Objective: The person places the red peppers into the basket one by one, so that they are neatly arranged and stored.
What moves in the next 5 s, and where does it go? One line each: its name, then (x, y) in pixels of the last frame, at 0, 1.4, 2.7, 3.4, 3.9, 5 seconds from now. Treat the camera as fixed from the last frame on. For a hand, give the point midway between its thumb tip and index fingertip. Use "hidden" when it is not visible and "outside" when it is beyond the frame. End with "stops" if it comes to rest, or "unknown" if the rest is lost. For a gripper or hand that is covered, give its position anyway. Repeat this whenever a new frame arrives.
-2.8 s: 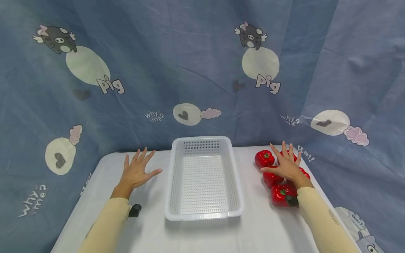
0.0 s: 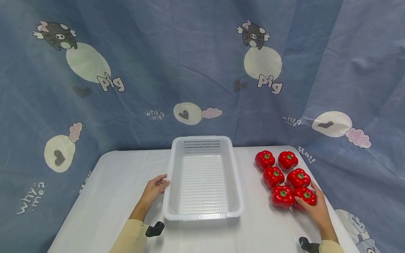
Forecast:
red bell pepper: (304, 197) (308, 200) (312, 181) (291, 167) (274, 160) (244, 149)
right hand: (297, 188) (301, 196) (308, 177) (286, 164) (271, 157) (241, 146)

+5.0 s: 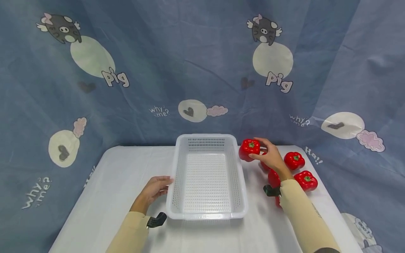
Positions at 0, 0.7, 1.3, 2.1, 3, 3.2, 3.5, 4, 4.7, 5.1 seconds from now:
red bell pepper: (250, 150) (233, 147) (222, 146) (212, 147) (204, 149) (202, 148) (199, 149) (196, 152) (191, 152) (190, 152)
right hand: (246, 146) (230, 144) (219, 143) (207, 144) (200, 145) (199, 145) (196, 146) (193, 148) (188, 149) (186, 150)

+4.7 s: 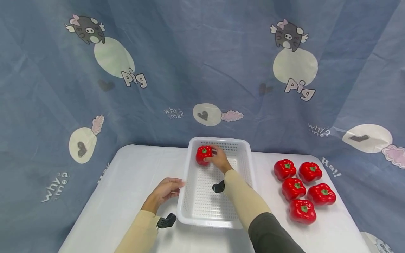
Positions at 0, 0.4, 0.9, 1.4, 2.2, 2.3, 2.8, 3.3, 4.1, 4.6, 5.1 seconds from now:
right hand: (201, 152) (199, 152) (200, 150) (206, 148) (223, 158) (225, 158) (239, 164) (258, 168) (286, 180) (295, 189) (294, 196)

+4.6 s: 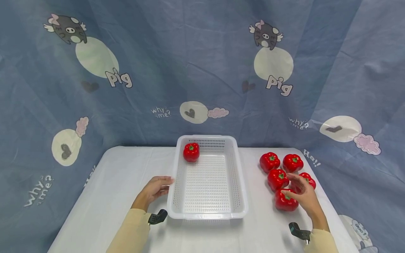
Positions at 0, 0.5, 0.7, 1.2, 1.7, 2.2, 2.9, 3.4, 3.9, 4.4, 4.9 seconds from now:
red bell pepper: (286, 200) (286, 200) (286, 200) (286, 199) (286, 200) (284, 200) (278, 197) (274, 191) (269, 183) (261, 173) (253, 165)
right hand: (278, 180) (278, 187) (278, 189) (276, 191) (278, 195) (277, 196) (273, 193) (269, 187) (264, 178) (258, 168) (249, 160)

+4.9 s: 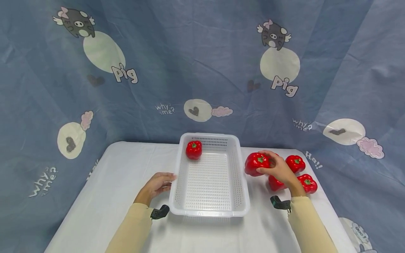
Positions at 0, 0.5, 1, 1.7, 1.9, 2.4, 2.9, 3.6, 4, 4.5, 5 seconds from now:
red bell pepper: (258, 164) (249, 158) (236, 155) (220, 156) (217, 157) (212, 158) (204, 162) (196, 164) (194, 165) stops
right hand: (252, 160) (243, 154) (230, 151) (214, 152) (211, 152) (206, 154) (198, 158) (191, 160) (189, 160) stops

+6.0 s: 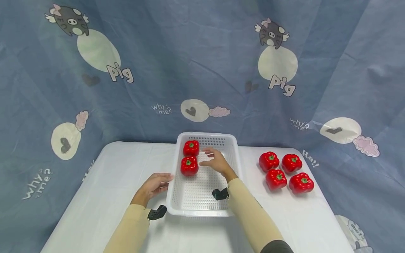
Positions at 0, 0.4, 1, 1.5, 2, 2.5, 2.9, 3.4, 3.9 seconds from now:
right hand: (195, 156) (205, 155) (221, 157) (239, 161) (258, 163) (267, 167) (266, 169) (266, 173) (264, 175)

